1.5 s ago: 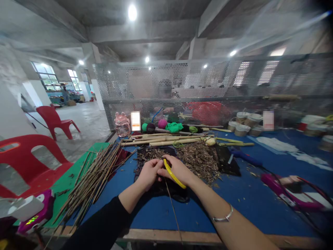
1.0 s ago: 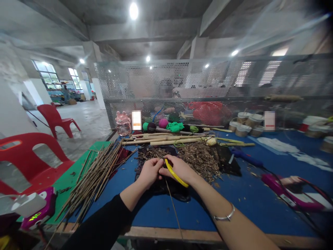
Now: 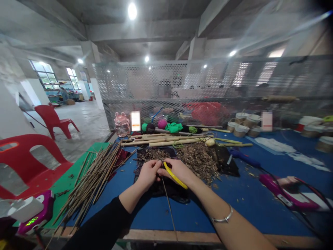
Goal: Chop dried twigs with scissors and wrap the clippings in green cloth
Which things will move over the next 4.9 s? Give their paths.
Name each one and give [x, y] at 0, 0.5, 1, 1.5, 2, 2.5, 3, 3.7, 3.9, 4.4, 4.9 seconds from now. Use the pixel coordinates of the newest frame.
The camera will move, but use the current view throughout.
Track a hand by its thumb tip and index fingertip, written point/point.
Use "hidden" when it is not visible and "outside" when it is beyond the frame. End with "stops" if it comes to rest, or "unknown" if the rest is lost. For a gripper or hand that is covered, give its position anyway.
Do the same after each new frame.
left hand: [164, 161]/[161, 168] [163, 162]/[160, 170] [163, 161]/[160, 169] [162, 159]/[159, 167] [166, 166]/[164, 173] [166, 165]/[163, 172] [165, 163]/[163, 171] [165, 164]/[163, 171] [163, 163]/[162, 170] [167, 166]/[165, 172] [167, 167]/[164, 172]
right hand: [159, 172]/[164, 169] [160, 173]/[164, 169] [160, 176]/[164, 168] [162, 177]/[162, 165] [160, 173]/[163, 166] [159, 174]/[165, 169] [158, 176]/[161, 161] [160, 173]/[167, 172] [161, 177]/[164, 165] [160, 175]/[162, 163] [160, 173]/[167, 171]

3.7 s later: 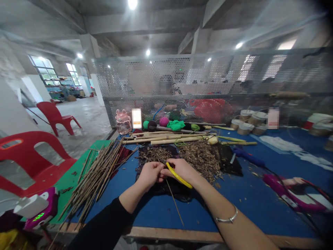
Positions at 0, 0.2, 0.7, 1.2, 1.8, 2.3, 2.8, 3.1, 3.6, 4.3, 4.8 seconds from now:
thin dried twig: [172, 194] [171, 193] [171, 193] [173, 192] [172, 192] [171, 189] [170, 189] [169, 191] [169, 190] [169, 189] [168, 187]
right hand: [162, 172]/[169, 171] [162, 177]/[166, 164] [162, 174]/[164, 162] [162, 173]/[168, 170] [162, 176]/[166, 168] [162, 179]/[165, 164] [162, 174]/[168, 169] [163, 176]/[166, 168] [162, 172]/[166, 165] [162, 173]/[167, 168] [160, 177]/[165, 164]

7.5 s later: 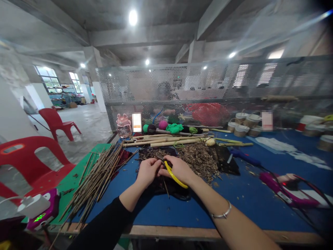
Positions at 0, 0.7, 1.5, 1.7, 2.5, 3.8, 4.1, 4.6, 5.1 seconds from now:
thin dried twig: [164, 183] [167, 183] [166, 182] [165, 181] [163, 179] [161, 172] [161, 170] [161, 172] [161, 177]

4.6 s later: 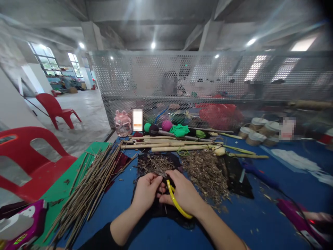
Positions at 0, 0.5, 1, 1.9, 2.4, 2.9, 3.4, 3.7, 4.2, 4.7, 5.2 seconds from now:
thin dried twig: [162, 194] [162, 200] [162, 198] [163, 195] [162, 189] [162, 193] [161, 188] [162, 191] [162, 187] [159, 183] [162, 184]
left hand: [164, 177]/[163, 181] [163, 178]/[163, 185] [162, 175]/[161, 181] [168, 181]/[167, 187] [165, 179]/[165, 182] [164, 178]/[164, 180] [164, 180]/[162, 180] [165, 180]/[164, 179] [166, 181]/[166, 182] [162, 178]/[163, 180] [165, 180]/[167, 183]
right hand: [161, 201]/[164, 175] [159, 195]/[163, 175] [161, 192]/[164, 175] [159, 192]/[163, 175] [159, 197]/[164, 172] [159, 189]/[165, 180] [159, 188]/[164, 173] [161, 186]/[165, 178] [159, 193]/[164, 173] [159, 192]/[165, 173] [160, 187]/[164, 174]

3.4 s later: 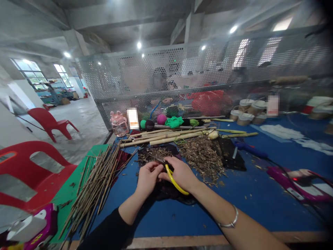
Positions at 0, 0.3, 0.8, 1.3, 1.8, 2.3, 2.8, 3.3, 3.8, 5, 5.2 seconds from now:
thin dried twig: [161, 174] [162, 177] [162, 173] [159, 170] [161, 170] [160, 169] stops

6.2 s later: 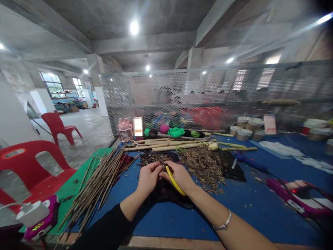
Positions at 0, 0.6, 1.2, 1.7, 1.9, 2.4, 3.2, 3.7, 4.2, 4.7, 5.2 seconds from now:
left hand: [163, 167]/[165, 166] [162, 167]/[166, 168] [162, 166]/[165, 167] [163, 167]/[166, 169] [162, 167]/[165, 172] [162, 166]/[164, 173] [163, 165]/[164, 170] [163, 166]/[164, 173] [162, 165]/[161, 165] [163, 166]/[164, 166] [161, 164]/[162, 164]
right hand: [160, 174]/[164, 168] [160, 179]/[163, 163] [160, 181]/[164, 164] [160, 180]/[163, 163] [159, 179]/[163, 166] [160, 179]/[163, 164] [160, 175]/[164, 167] [160, 177]/[163, 165] stops

